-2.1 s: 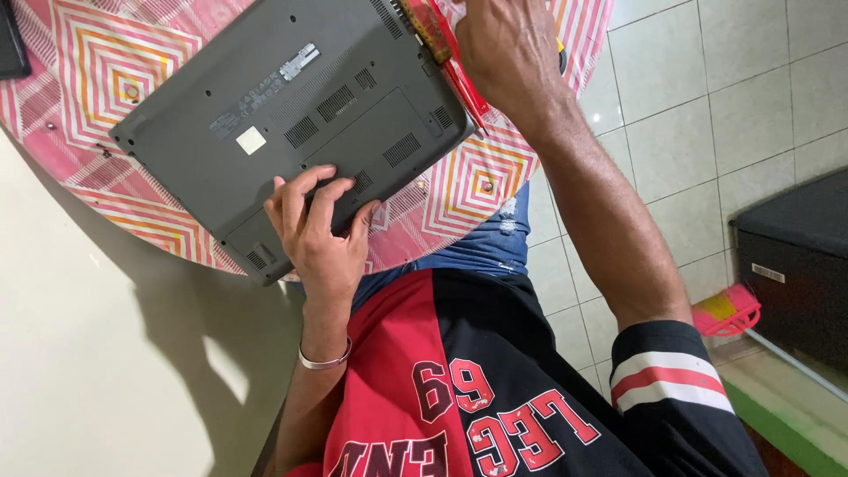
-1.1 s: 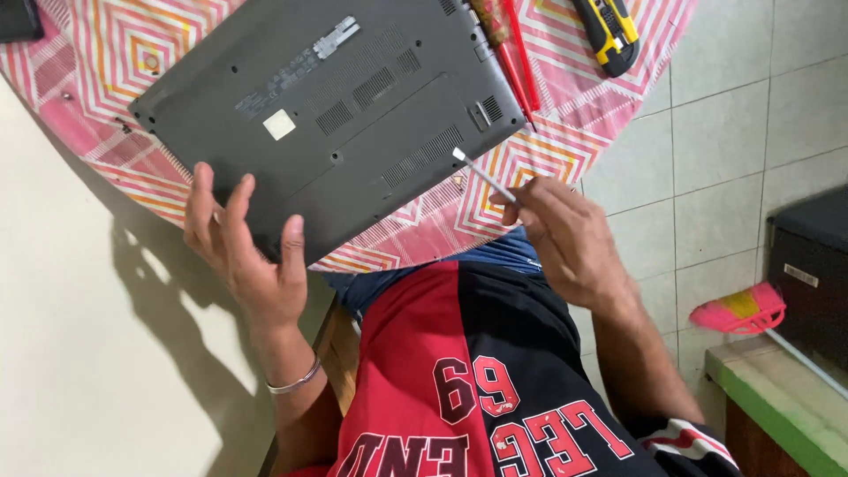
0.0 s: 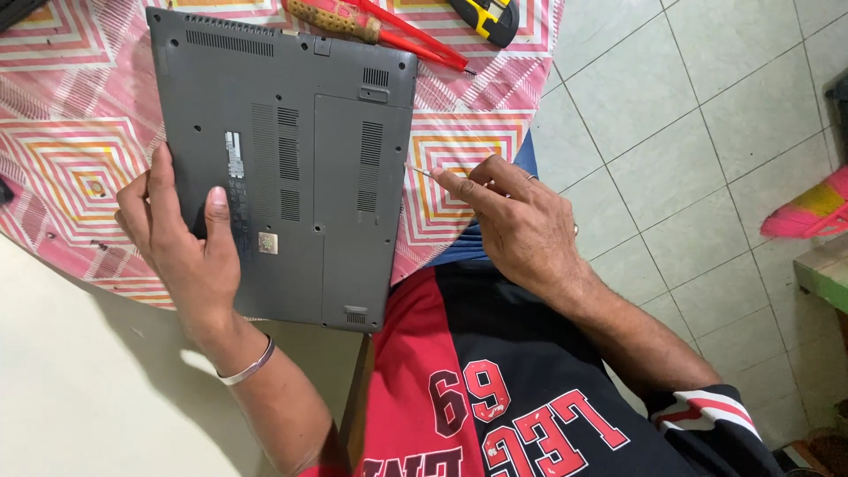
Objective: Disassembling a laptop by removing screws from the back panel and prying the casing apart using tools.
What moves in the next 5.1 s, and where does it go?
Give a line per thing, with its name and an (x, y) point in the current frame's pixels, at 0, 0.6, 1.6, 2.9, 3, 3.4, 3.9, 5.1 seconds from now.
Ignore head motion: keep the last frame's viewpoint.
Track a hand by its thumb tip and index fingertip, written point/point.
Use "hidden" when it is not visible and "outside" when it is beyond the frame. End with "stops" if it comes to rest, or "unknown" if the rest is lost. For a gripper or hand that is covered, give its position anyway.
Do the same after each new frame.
dark gray laptop: (281, 166) (282, 167) (285, 168) (276, 186) (280, 177) (275, 175) (257, 207) (250, 223)
thin silver screwdriver: (435, 178) (431, 171) (427, 168) (453, 149) (436, 143) (397, 206) (289, 200) (315, 154)
gray laptop access cover: (355, 209) (355, 209) (355, 209) (338, 157) (342, 169) (340, 206) (320, 273) (289, 291)
left hand: (215, 187)/(160, 147) (214, 181)/(157, 141) (209, 184)/(156, 143) (395, 189)/(363, 176) (393, 212)/(366, 197) (379, 274)/(358, 271) (365, 319)/(285, 299) (302, 322)/(266, 324)
right hand: (489, 184)/(442, 169) (488, 187)/(438, 163) (482, 172)/(428, 154) (457, 161)/(437, 145) (444, 176)/(426, 146) (395, 210)/(363, 181) (294, 226)/(276, 187) (331, 183)/(303, 141)

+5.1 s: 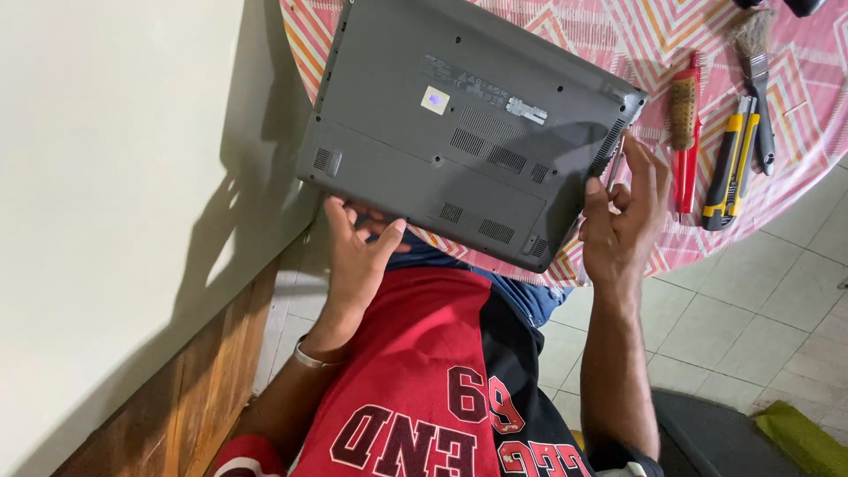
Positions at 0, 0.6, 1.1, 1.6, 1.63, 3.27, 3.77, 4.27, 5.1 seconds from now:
dark gray laptop: (470, 126) (463, 126) (467, 122) (470, 121) (471, 121) (468, 132) (472, 128) (502, 154) (511, 158)
thin silver screwdriver: (616, 164) (586, 199) (505, 222) (512, 199) (513, 197) (655, 244) (595, 235) (627, 244) (634, 254)
gray laptop access cover: (431, 196) (423, 206) (420, 206) (426, 203) (427, 203) outside outside outside hidden
translucent hard drive caddy: hidden hidden hidden hidden hidden (367, 175) (367, 175) (367, 175) (420, 207)
left hand: (402, 225)/(356, 189) (383, 197)/(363, 187) (330, 186)/(347, 149) (327, 200)/(354, 142) (327, 199)/(355, 143) outside (297, 95)/(302, 64) (366, 187)/(356, 139) (448, 230)/(439, 206)
right hand: (594, 187)/(620, 150) (558, 205)/(601, 158) (466, 264)/(499, 215) (473, 271)/(512, 198) (472, 272)/(512, 199) (630, 229)/(624, 227) (569, 227)/(592, 202) (586, 233)/(624, 205) (600, 241)/(629, 219)

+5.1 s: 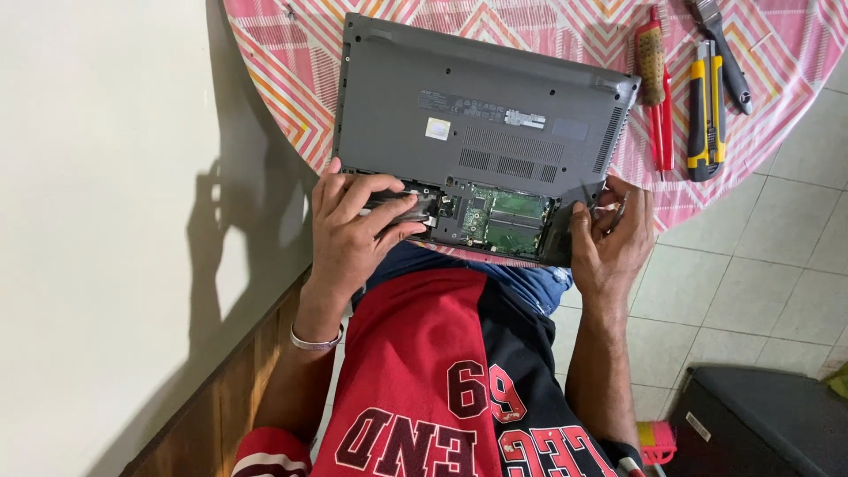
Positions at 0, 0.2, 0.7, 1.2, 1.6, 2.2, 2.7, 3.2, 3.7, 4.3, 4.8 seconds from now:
translucent hard drive caddy: (401, 207) (400, 209) (395, 207) (397, 207) (397, 207) (391, 213) (394, 197) (380, 207) (325, 180) (274, 59) outside
left hand: (426, 222)/(413, 201) (421, 227)/(410, 197) (398, 221)/(394, 185) (387, 207)/(397, 183) (382, 221)/(397, 180) (381, 203)/(381, 195) (387, 176)/(396, 175) (343, 171)/(371, 197) (286, 167)/(298, 157) (228, 63)/(246, 36) outside
right hand: (582, 207)/(607, 179) (582, 207)/(606, 178) (583, 209)/(607, 180) (585, 207)/(608, 178) (588, 204)/(609, 177) (592, 196)/(607, 175) stops

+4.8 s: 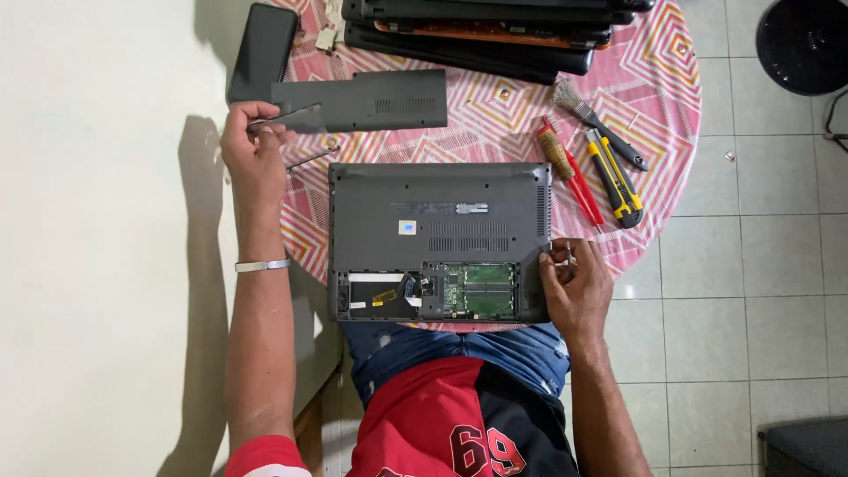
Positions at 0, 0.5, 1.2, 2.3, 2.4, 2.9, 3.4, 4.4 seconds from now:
thin silver screwdriver: (570, 257) (574, 260) (576, 261) (564, 282) (564, 284) (580, 298) (585, 304) (570, 288)
translucent hard drive caddy: (292, 130) (315, 134) stops
left hand: (265, 135)/(275, 117) (377, 244)/(368, 255) (404, 293)/(395, 310) (349, 309)/(324, 280) (351, 305)/(325, 282) (334, 286)/(324, 260) stops
right hand: (546, 257)/(553, 248) (548, 259)/(555, 250) (551, 255)/(555, 246) (512, 288)/(551, 251) (512, 289)/(549, 252) (550, 290)/(552, 263) (555, 294)/(558, 265) (546, 292)/(560, 283)

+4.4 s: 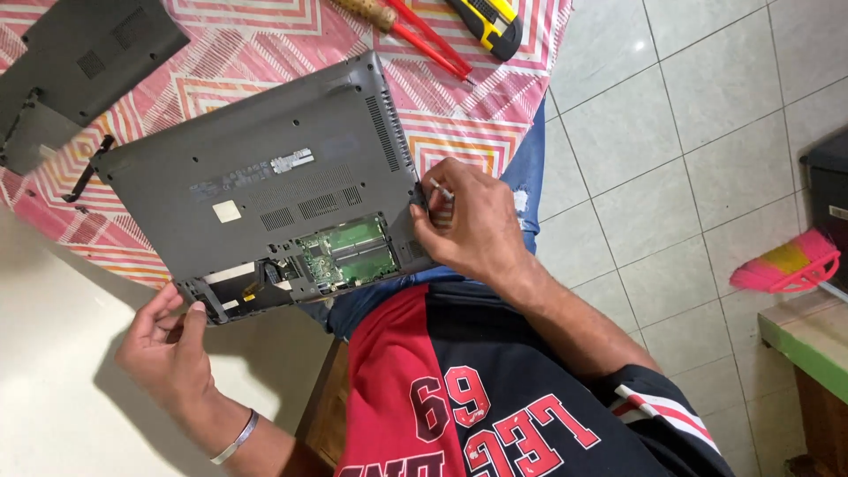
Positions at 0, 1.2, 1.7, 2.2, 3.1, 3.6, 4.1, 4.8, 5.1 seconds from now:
dark gray laptop: (272, 189) (284, 191) (262, 216) (264, 221) (290, 191) (279, 195) (277, 209) (263, 220) (263, 219)
thin silver screwdriver: (444, 191) (482, 250) (457, 277) (445, 280) (444, 240) (435, 245) (410, 250) (388, 259) (392, 255)
left hand: (199, 304)/(170, 285) (195, 310)/(177, 288) (186, 315)/(164, 286) (182, 316)/(165, 285) (295, 281)/(255, 246) (401, 283)/(408, 231) (396, 309)/(391, 281) (382, 335)/(368, 311) (386, 326)/(379, 307)
right hand: (417, 211)/(429, 191) (445, 279)/(449, 268) (426, 312)/(432, 313) (418, 299)/(438, 317) (424, 244)/(436, 292) (420, 245)/(429, 275) (424, 248)/(414, 272) (394, 262)/(351, 243) (398, 258)/(356, 240)

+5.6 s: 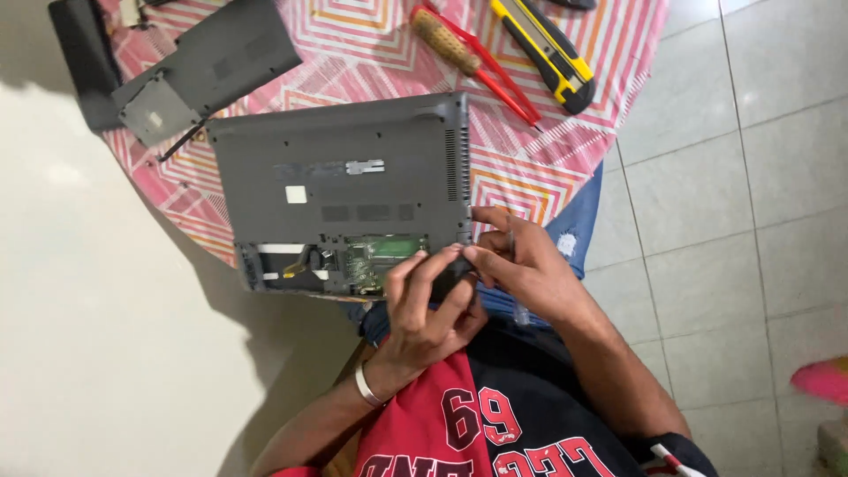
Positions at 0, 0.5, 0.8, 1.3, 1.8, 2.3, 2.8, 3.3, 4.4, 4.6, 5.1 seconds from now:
dark gray laptop: (344, 199) (346, 193) (318, 208) (330, 213) (340, 211) (344, 209) (349, 215) (344, 214) (319, 210) (296, 199) (349, 189)
thin silver screwdriver: (511, 245) (501, 260) (480, 258) (488, 260) (491, 239) (493, 238) (502, 243) (506, 233) (478, 250) (473, 266) (576, 266)
left hand: (474, 287)/(475, 276) (387, 286)/(370, 265) (235, 298)/(217, 285) (302, 300)/(268, 306) (316, 305)/(289, 309) (323, 311)/(298, 316) (325, 316)/(298, 320) (302, 302)/(268, 291) (258, 281)/(225, 263) (226, 269)/(202, 252) (459, 283)/(472, 251)
right hand: (470, 253)/(459, 215) (458, 261)/(471, 205) (436, 291)/(473, 201) (443, 279)/(469, 181) (454, 272)/(477, 175) (458, 273)/(479, 193) (458, 273)/(485, 193) (466, 264)/(483, 189) (436, 270)/(457, 214) (451, 282)/(439, 227) (579, 275)/(539, 252)

